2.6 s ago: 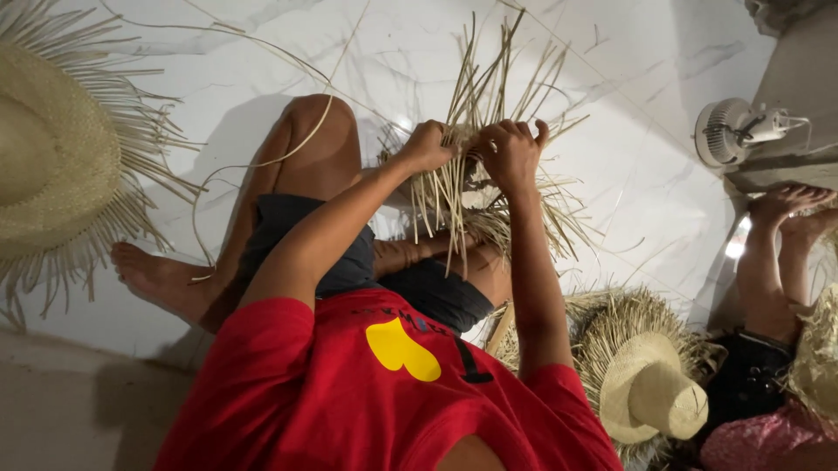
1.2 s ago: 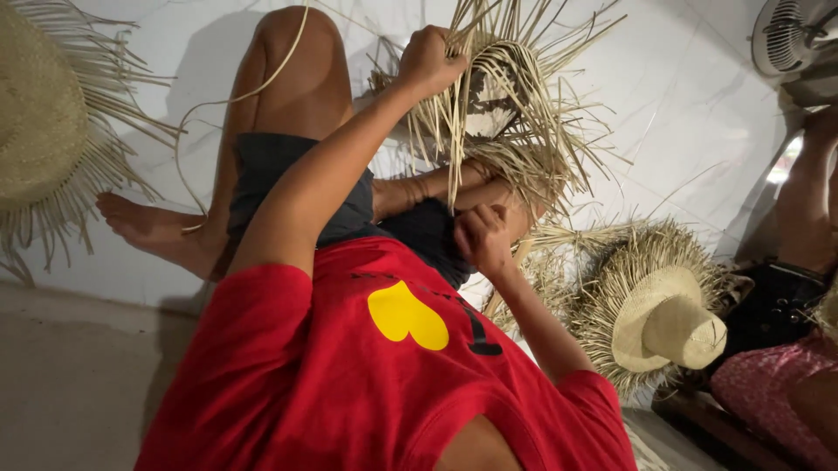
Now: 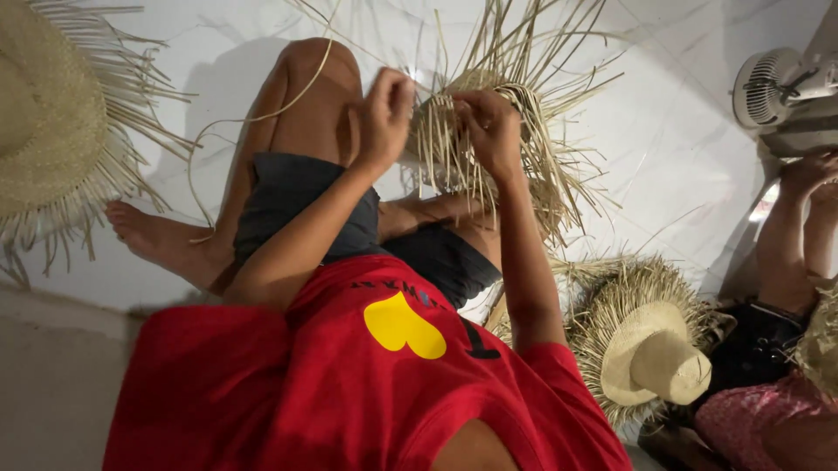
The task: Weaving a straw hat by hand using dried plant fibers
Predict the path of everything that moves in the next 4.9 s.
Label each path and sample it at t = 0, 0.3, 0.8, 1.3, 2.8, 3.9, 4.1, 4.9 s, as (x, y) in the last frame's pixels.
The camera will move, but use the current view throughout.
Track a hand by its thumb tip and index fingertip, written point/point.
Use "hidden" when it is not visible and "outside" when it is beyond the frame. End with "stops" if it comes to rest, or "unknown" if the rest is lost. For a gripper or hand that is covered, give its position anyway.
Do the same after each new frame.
left hand: (409, 85)/(412, 93) (388, 94)/(395, 101) (438, 100)/(439, 95) (437, 94)/(436, 95) (438, 90)/(438, 90) (441, 91)/(440, 92) (449, 92)/(441, 99) (448, 93)/(448, 93)
right hand: (459, 103)/(456, 94) (463, 103)/(464, 108) (466, 97)/(467, 103) (471, 98)/(479, 105) (437, 97)/(440, 91) (446, 93)/(447, 90) (456, 78)/(456, 81) (467, 82)/(467, 85)

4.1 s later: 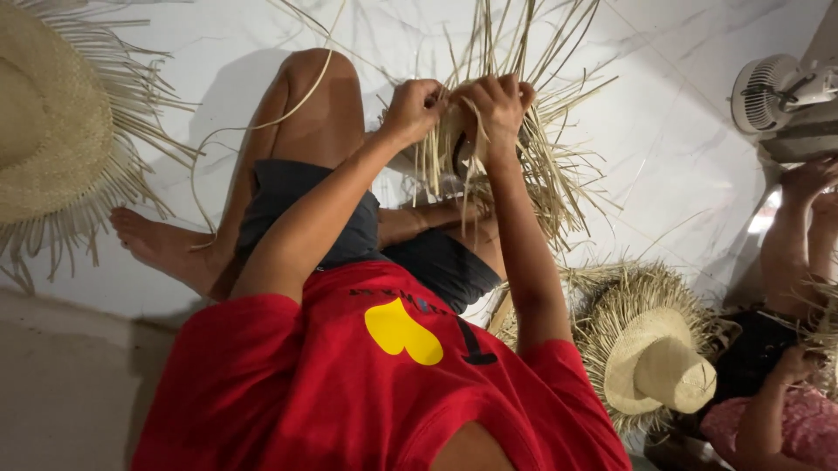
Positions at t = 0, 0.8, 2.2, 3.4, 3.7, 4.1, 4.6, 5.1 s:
left hand: (449, 102)/(442, 109) (449, 102)/(448, 103) (462, 101)/(455, 102) (466, 101)/(451, 111) (462, 101)/(448, 110) (463, 105)/(448, 114) (483, 106)/(452, 113) (442, 57)/(435, 93)
right hand: (456, 88)/(456, 91) (467, 92)/(467, 95) (470, 108)/(477, 114) (468, 257)/(459, 244) (462, 249)/(459, 242) (475, 255)/(464, 250) (547, 221)/(542, 230) (452, 154)/(445, 156)

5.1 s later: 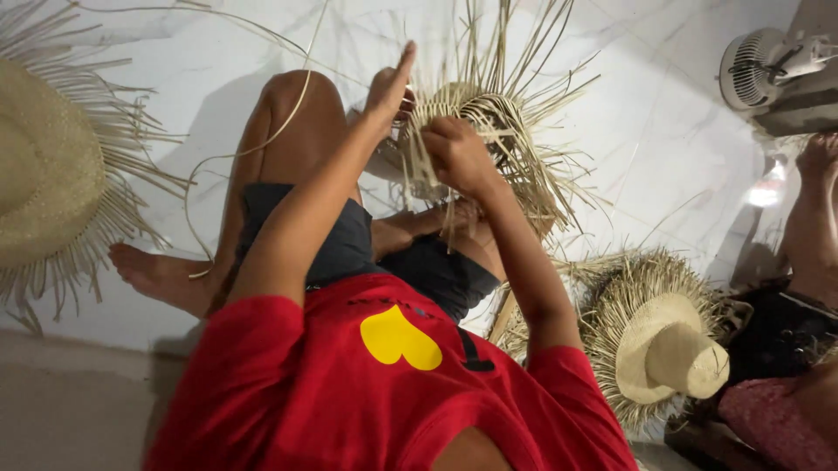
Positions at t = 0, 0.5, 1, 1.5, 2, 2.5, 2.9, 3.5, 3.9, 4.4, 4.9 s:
long straw strand: (259, 147) (259, 147) (254, 143) (311, 130) (329, 185) (384, 141) (349, 108) (378, 192) (423, 184) (389, 144) (303, 93)
left hand: (410, 51)/(410, 88) (437, 144)/(430, 144) (372, 120)/(367, 114) (334, 144)/(333, 140) (419, 187)/(410, 195) (336, 137)/(350, 144) (251, 83)/(263, 87) (467, 220)/(464, 223) (481, 195)/(478, 179) (385, 138)/(388, 154) (173, 58)/(187, 65)
right hand: (430, 145)/(423, 148) (454, 147)/(445, 114) (586, 180)/(603, 157) (603, 199)/(597, 202) (446, 173)/(445, 175) (562, 147)/(559, 150) (599, 173)/(599, 176) (484, 177)/(481, 178) (475, 191)/(476, 199) (538, 142)/(535, 151) (583, 160)/(579, 161)

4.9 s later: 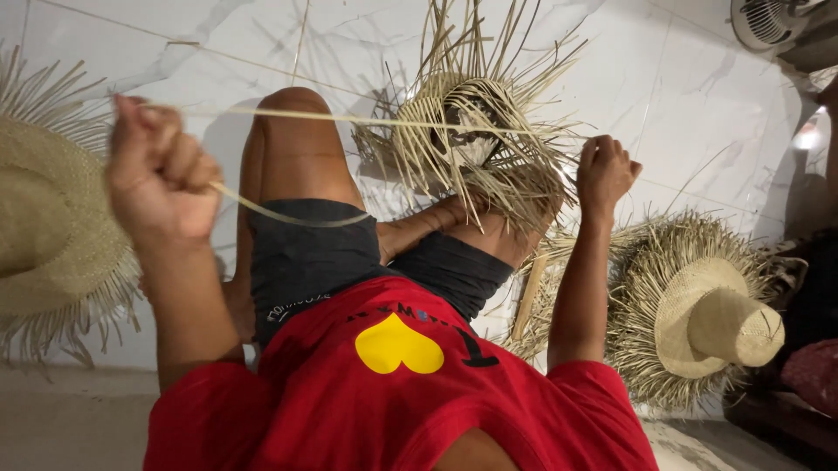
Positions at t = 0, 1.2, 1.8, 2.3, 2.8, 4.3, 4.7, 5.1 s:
long straw strand: (301, 115) (480, 115) (465, 126) (442, 108) (449, 93) hidden hidden (411, 116)
left hand: (140, 113)/(153, 117) (305, 106)/(304, 112) (460, 124)/(459, 118) (355, 114)/(355, 126) (363, 132)/(364, 134) (538, 206)/(553, 173) (517, 211)/(529, 186) (380, 96)/(384, 104)
right hand: (595, 140)/(592, 142) (644, 128)/(642, 139) (477, 128)/(472, 123) (534, 101)/(537, 106) (540, 98)/(540, 91) (704, 115)/(710, 99) (571, 142)/(560, 132) (441, 146)/(433, 150)

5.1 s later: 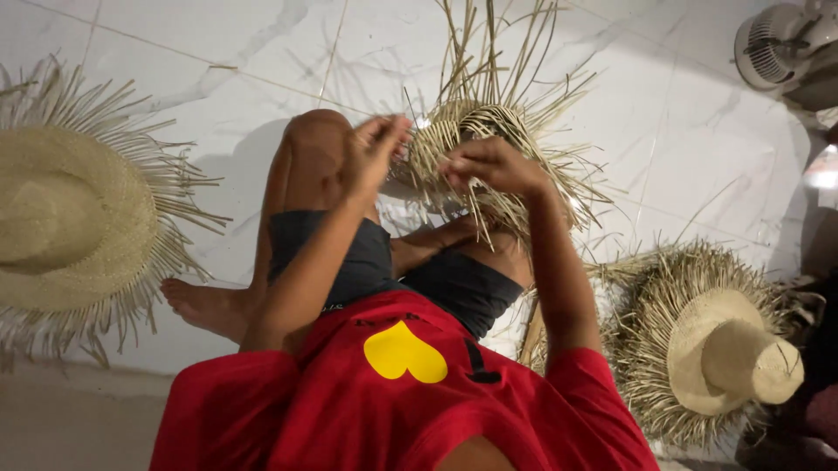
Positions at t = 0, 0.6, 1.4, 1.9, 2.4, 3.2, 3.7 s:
left hand: (402, 119)/(405, 127) (395, 115)/(405, 122) (419, 126)/(415, 123) (419, 118)/(419, 118) (418, 120)/(421, 115) (423, 120)/(425, 115) (425, 120)/(426, 118)
right hand: (457, 166)/(449, 169) (440, 126)/(437, 124) (450, 126)/(456, 127) (436, 118)/(445, 118) (426, 110)/(432, 109) stops

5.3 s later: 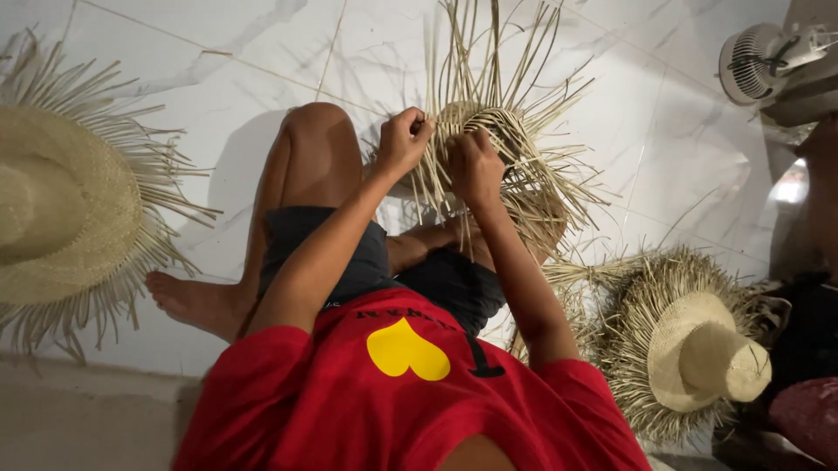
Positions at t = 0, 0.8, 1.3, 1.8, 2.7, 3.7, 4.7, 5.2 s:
left hand: (432, 123)/(427, 128) (430, 117)/(423, 128) (434, 125)/(428, 136) (443, 124)/(434, 134) (475, 131)/(440, 120) (427, 125)/(423, 122) (430, 124)/(429, 120) (434, 122)/(435, 118)
right hand: (451, 140)/(453, 144) (441, 242)/(448, 238) (466, 216)/(474, 218) (459, 284)/(463, 284) (469, 144)/(469, 138) (476, 140)/(464, 91) (434, 117)/(443, 115) (439, 115)/(446, 114)

